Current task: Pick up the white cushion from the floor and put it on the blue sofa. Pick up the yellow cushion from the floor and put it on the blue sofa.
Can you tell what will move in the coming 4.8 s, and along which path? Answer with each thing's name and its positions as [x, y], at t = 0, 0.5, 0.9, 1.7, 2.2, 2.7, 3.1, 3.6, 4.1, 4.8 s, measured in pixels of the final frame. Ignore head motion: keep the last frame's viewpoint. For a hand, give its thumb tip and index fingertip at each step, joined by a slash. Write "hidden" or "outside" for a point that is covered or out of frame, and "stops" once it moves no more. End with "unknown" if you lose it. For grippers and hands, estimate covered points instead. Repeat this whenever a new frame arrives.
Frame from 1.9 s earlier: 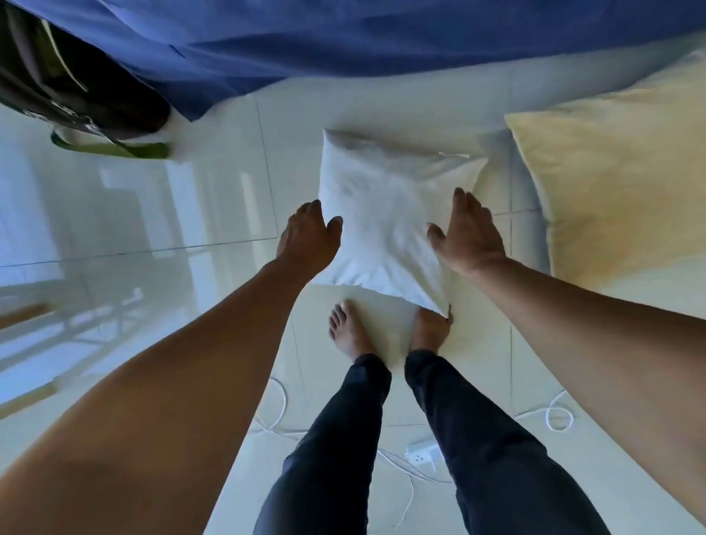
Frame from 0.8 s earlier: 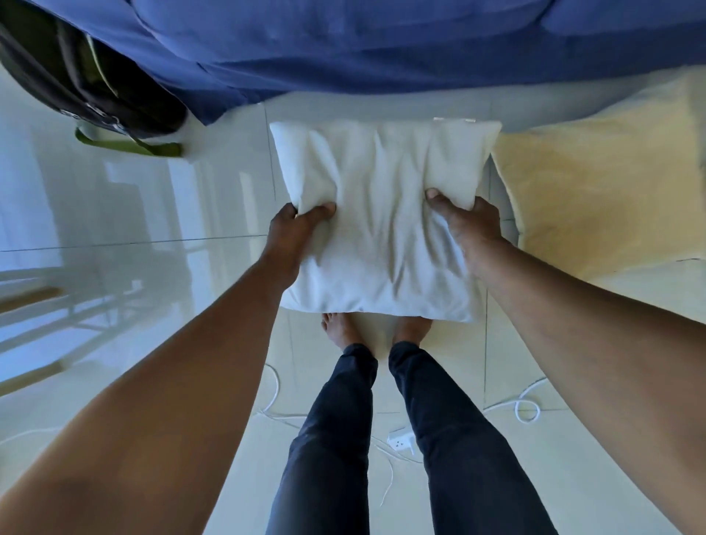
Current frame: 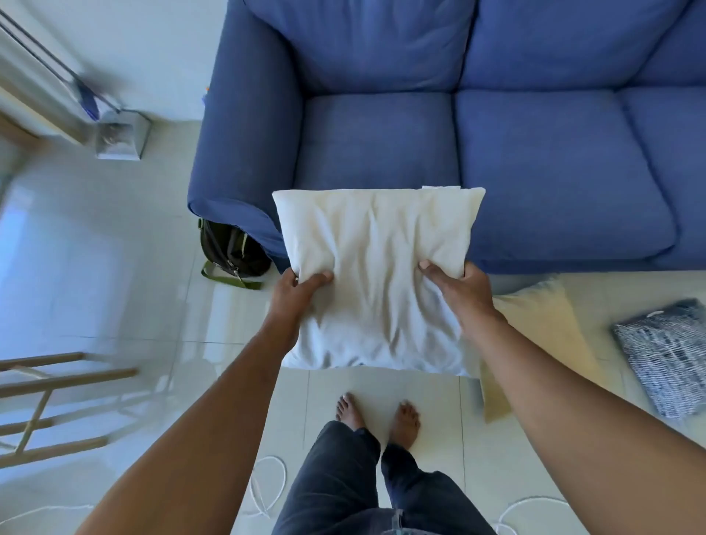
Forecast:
white cushion: [379, 278] [374, 178] [376, 118] [376, 67] [377, 81] [377, 86] [376, 90] [355, 94] stops
left hand: [331, 273]/[319, 266] [313, 139]/[305, 150] [316, 68]/[309, 73] [328, 32]/[321, 24] [331, 41]/[326, 35] [321, 7]/[317, 2] [315, 5]/[309, 20] [393, 20]/[391, 21] [528, 141]/[527, 121] [624, 274]/[629, 251]
right hand: [421, 259]/[435, 259] [408, 134]/[427, 136] [410, 71]/[428, 68] [402, 28]/[414, 22] [399, 35]/[411, 28] [420, 3]/[423, 0] [426, 5]/[433, 14] [455, 35]/[478, 39] [578, 175]/[616, 183] [672, 344]/[702, 371]

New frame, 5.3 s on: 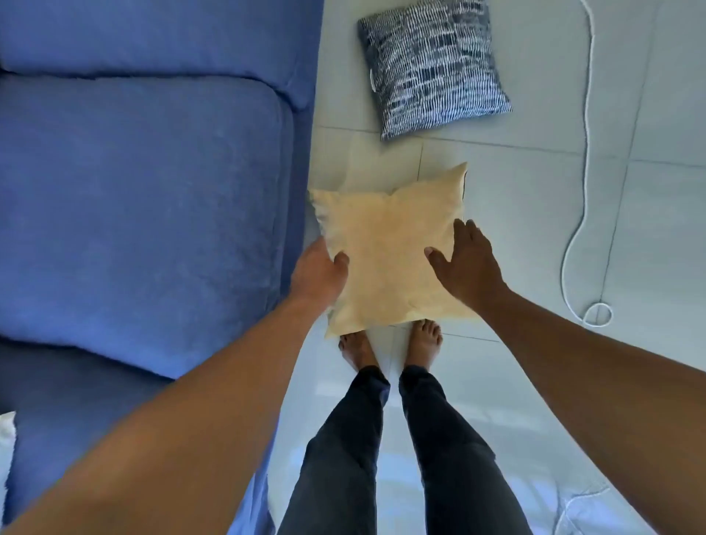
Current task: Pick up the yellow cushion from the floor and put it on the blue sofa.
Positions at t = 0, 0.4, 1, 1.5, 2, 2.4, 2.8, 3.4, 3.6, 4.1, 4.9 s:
yellow cushion: [394, 254] [394, 254] [403, 243] [432, 231] [370, 172] [139, 96] outside outside outside outside outside
left hand: [340, 252]/[321, 240] [353, 237]/[336, 242] [356, 217]/[362, 232] [346, 187]/[358, 216] [68, 95]/[185, 160] outside outside outside outside outside outside
right hand: [430, 249]/[462, 226] [421, 230]/[449, 217] [441, 306]/[448, 300] [535, 160]/[527, 197] outside/[578, 14] outside unknown

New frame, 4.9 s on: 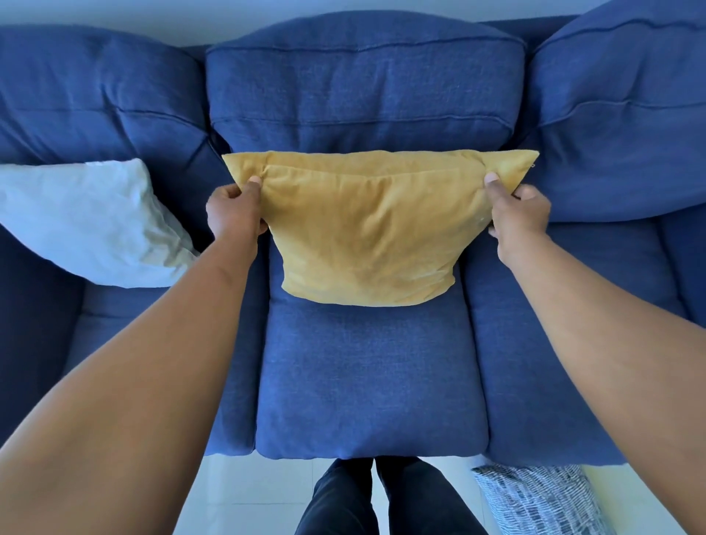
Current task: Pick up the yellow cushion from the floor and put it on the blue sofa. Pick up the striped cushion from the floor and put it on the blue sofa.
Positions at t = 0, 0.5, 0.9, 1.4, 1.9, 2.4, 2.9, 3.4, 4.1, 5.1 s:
black and white striped cushion: [541, 503] [541, 503] [541, 503] [541, 503] [541, 503] [541, 503] [548, 502] outside outside outside
left hand: [252, 181]/[255, 196] [343, 260]/[341, 255] [481, 362]/[451, 309] outside outside [611, 522]/[605, 487] [561, 474]/[535, 451] [617, 519]/[609, 514] outside outside
right hand: [490, 173]/[496, 197] [516, 250]/[510, 259] [609, 409]/[671, 393] outside outside outside outside outside outside outside

